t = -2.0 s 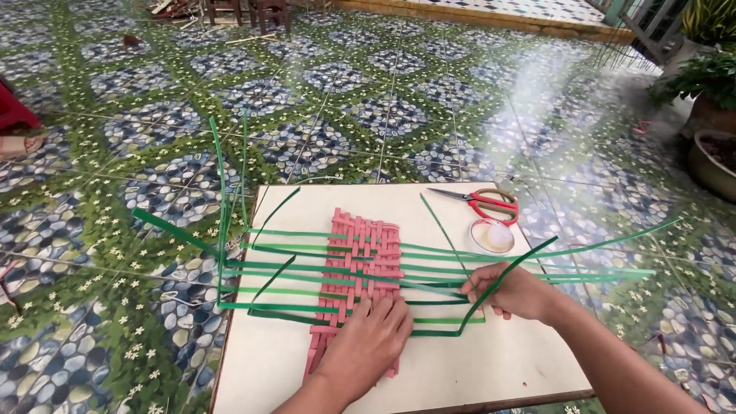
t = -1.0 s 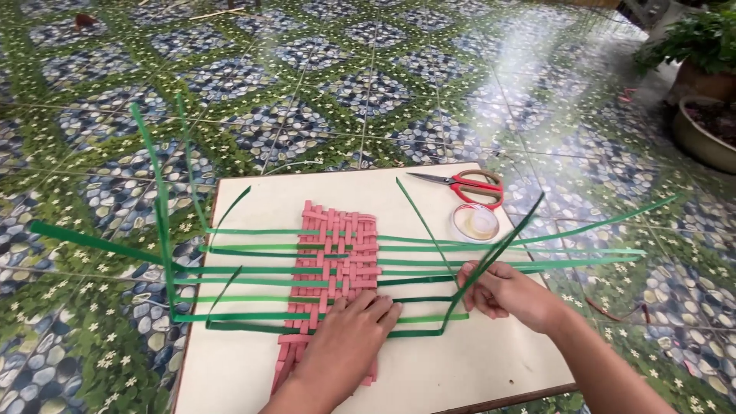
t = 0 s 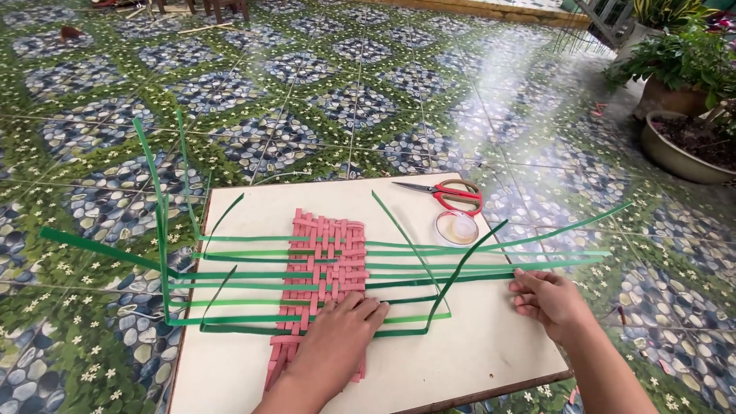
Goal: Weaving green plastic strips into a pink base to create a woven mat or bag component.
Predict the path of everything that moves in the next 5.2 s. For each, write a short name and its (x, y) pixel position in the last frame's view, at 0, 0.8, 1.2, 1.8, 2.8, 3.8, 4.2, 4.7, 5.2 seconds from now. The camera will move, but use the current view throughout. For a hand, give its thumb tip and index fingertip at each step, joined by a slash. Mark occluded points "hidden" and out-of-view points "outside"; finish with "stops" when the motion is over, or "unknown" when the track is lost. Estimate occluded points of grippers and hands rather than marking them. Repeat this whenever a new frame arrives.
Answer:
dark green plastic strip: (398, 283) (396, 276) (397, 274) (394, 281) (386, 283) (380, 285) (391, 285) stops
left hand: (348, 339)/(382, 309) (345, 356)/(383, 308) (347, 361)/(384, 307) (353, 337)/(383, 307) (355, 316)/(360, 276) (360, 333)/(358, 282) (363, 332)/(358, 285) stops
right hand: (518, 273)/(518, 280) (487, 222)/(466, 222) (459, 227)/(442, 228) (412, 250)/(407, 262) (380, 275)/(395, 283) (382, 283)/(389, 288) (391, 272)/(392, 274) (412, 280)/(418, 282) (409, 281)/(426, 281)

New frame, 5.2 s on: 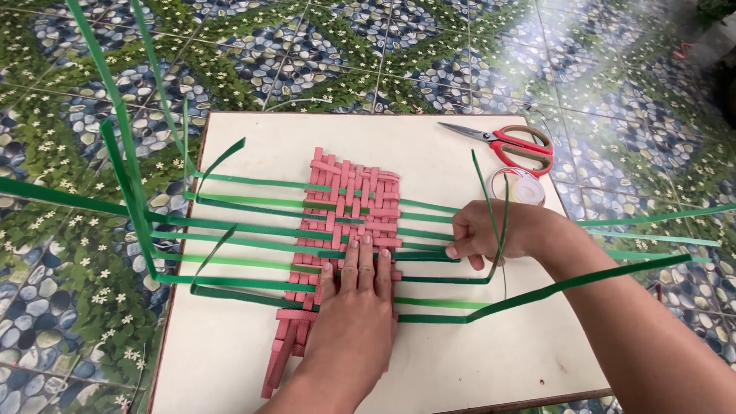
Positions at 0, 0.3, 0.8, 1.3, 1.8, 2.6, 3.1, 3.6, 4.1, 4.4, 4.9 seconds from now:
dark green plastic strip: (428, 256) (425, 256) (426, 257) (424, 260) (425, 261) (424, 254) (426, 260) (443, 257) stops
left hand: (390, 309)/(383, 253) (392, 311)/(383, 253) (387, 310)/(380, 253) (386, 311)/(379, 254) (388, 315)/(379, 256) (380, 295)/(371, 237) (386, 317)/(387, 274) (414, 318)/(404, 276) stops
right hand: (449, 253)/(471, 256) (447, 252)/(468, 254) (464, 254)/(460, 258) (454, 263)/(464, 267) (454, 267)/(480, 267) (452, 259)/(464, 251) (458, 221)/(438, 251) (459, 197)/(498, 259) (496, 173)/(470, 249) (512, 172)/(480, 245) (538, 173)/(501, 248)

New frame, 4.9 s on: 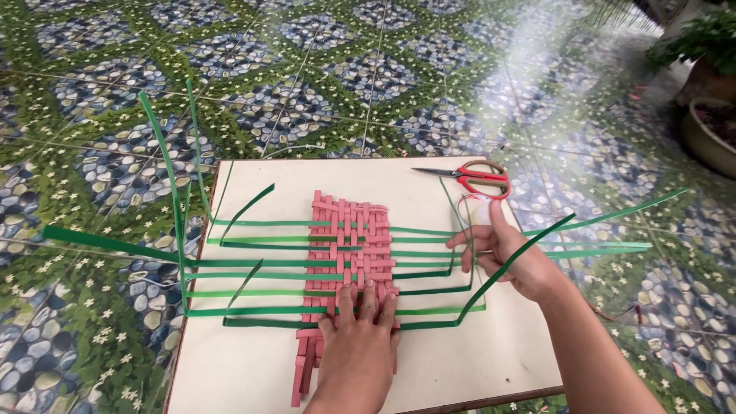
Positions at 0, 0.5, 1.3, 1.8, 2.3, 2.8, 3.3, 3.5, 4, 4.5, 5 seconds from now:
green plastic strip: (420, 265) (420, 265) (425, 249) (424, 253) (428, 259) (425, 262) stops
left hand: (398, 332)/(390, 297) (400, 329)/(392, 292) (398, 330)/(391, 292) (399, 331)/(392, 291) (399, 330)/(392, 293) (387, 335)/(391, 294) (381, 365)/(392, 290) (374, 358)/(381, 293) (422, 332)/(380, 259) (419, 320)/(378, 264) (420, 319)/(378, 265)
right hand: (492, 201)/(471, 266) (554, 254)/(545, 270) (565, 218)/(556, 233) (562, 226)/(556, 249) (550, 198)/(508, 199) (493, 210)/(490, 222) (461, 241)/(456, 247) (456, 252)/(459, 258) (445, 260)/(441, 263) (453, 258)/(441, 261) (478, 248)/(477, 254)

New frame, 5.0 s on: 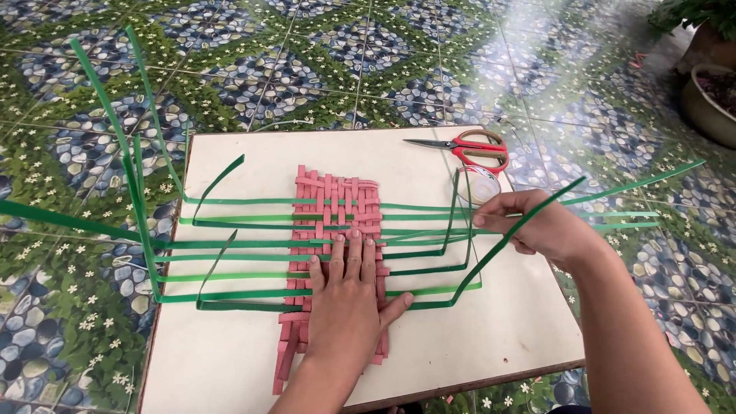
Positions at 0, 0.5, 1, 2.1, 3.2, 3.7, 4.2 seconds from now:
left hand: (413, 296)/(368, 241) (412, 293)/(368, 242) (413, 293)/(369, 241) (416, 294)/(372, 238) (427, 296)/(400, 247) stops
right hand: (474, 220)/(473, 226) (481, 238)/(475, 240) (483, 238)/(482, 246) (468, 234)/(506, 247) (479, 241)/(465, 226) (472, 238)/(467, 244) (487, 240)/(478, 243)

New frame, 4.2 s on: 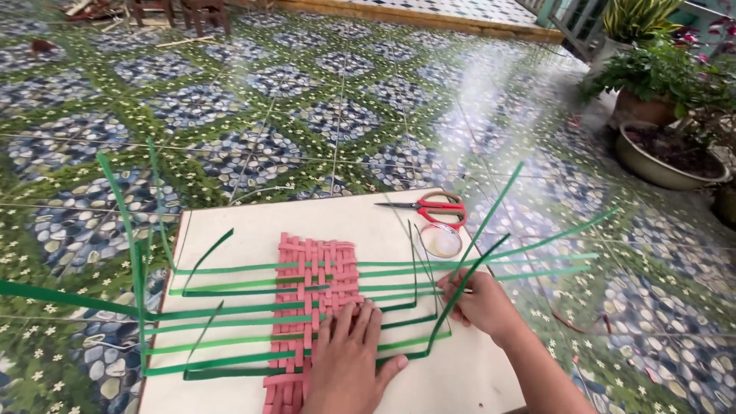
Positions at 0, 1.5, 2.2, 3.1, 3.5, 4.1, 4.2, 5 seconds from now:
green plastic strip: (389, 287) (389, 287) (389, 287) (390, 280) (391, 280) (389, 280) (389, 281) (389, 271)
right hand: (453, 290)/(446, 293) (448, 288)/(450, 281) (454, 288)/(454, 293) (535, 240)/(510, 235) (524, 230)/(490, 226) (471, 240)/(471, 244) (461, 236)/(462, 245) (412, 263)/(421, 265)

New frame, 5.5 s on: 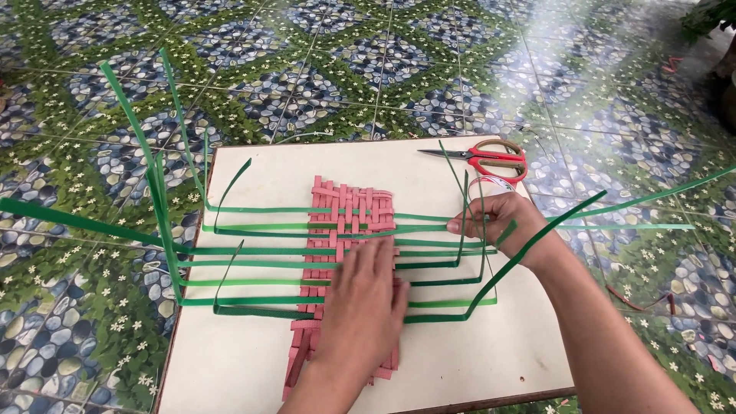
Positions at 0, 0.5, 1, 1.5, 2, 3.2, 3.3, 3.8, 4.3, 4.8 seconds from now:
left hand: (407, 284)/(391, 245) (393, 280)/(381, 230) (392, 278)/(377, 228) (386, 278)/(326, 206) (399, 280)/(386, 233) (410, 272)/(388, 235) (413, 273)/(387, 235) (416, 275)/(389, 235) stops
right hand: (462, 232)/(460, 229) (446, 234)/(449, 234) (454, 232)/(462, 228) (449, 238)/(452, 233) (444, 237)/(451, 236) (502, 235)/(496, 240) (500, 236)/(498, 241) (492, 237)/(507, 244) (491, 238)/(509, 244) (488, 242)/(507, 244)

